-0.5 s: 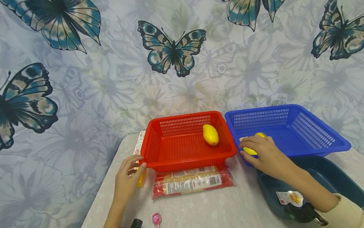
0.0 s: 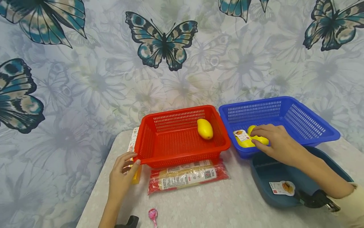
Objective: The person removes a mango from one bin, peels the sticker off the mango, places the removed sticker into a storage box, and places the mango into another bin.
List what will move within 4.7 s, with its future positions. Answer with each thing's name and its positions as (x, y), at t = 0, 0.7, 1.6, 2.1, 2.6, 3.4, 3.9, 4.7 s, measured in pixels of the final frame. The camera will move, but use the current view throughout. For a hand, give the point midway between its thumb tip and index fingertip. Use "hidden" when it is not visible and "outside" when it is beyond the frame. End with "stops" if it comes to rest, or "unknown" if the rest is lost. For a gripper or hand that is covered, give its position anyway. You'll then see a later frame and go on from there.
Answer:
left hand: (133, 157) (134, 156) (135, 155) (136, 155) (136, 155) (136, 152) (165, 133) (218, 110)
right hand: (246, 141) (273, 133) (311, 127) (319, 127) (328, 131) stops

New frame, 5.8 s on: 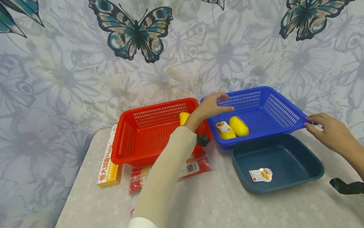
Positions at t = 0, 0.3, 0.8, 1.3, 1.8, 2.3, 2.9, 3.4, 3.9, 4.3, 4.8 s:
yellow mango: (239, 127) (239, 127) (239, 127) (239, 127) (241, 126) (244, 126) (245, 121) (244, 118) (239, 116) (235, 120) (228, 129)
white fruit label sticker: hidden hidden hidden (241, 120) (243, 120) hidden hidden (246, 110) (241, 107) (237, 111) (229, 120)
left hand: (226, 103) (231, 107) (234, 116) (233, 121) (235, 124) (237, 125) (239, 119) (238, 116) (233, 114) (229, 118) (221, 128)

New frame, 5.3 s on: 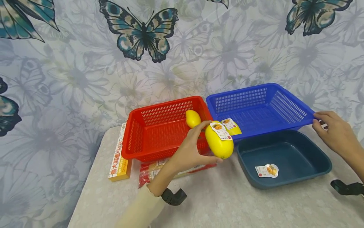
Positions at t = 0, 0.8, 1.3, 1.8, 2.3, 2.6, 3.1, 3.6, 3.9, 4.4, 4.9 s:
yellow mango: (219, 141) (207, 164) (201, 178) (199, 186) (198, 190) stops
white fruit label sticker: (221, 132) (208, 156) (202, 169) (200, 178) (199, 182) (200, 185) stops
left hand: (212, 140) (199, 163) (194, 176) (192, 185) (191, 190) stops
right hand: (310, 119) (311, 119) (311, 118) (311, 118) (311, 118) (312, 118) (288, 114) (261, 123) (252, 129) (236, 139) (221, 148)

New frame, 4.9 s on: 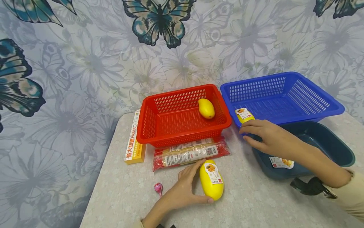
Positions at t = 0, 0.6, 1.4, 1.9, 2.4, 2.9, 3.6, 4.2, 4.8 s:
white fruit label sticker: (213, 174) (213, 174) (213, 174) (213, 174) (213, 173) (213, 175) (212, 173) (221, 160) (244, 146)
right hand: (237, 138) (216, 151) (209, 164) (208, 165) (208, 164) (209, 165) (210, 165) (218, 152) (243, 138)

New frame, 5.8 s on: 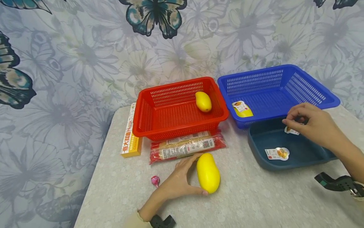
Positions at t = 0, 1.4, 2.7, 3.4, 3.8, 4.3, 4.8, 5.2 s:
yellow mango: hidden (209, 173) (207, 174) (206, 174) (203, 166) (184, 125) (178, 95) (179, 83)
white fruit label sticker: (292, 129) (283, 137) stops
right hand: (282, 123) (279, 116) (222, 119) (218, 122) stops

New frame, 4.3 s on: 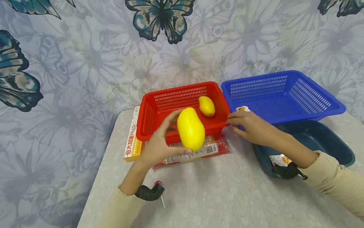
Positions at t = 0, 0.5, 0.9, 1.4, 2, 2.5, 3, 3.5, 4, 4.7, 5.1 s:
yellow mango: (191, 129) (185, 99) (185, 87) (186, 91) (189, 101) (191, 108) (190, 110) stops
left hand: (182, 130) (177, 100) (179, 87) (182, 90) (186, 101) (186, 107) (186, 108) (184, 106) (178, 99) (150, 112) (139, 126)

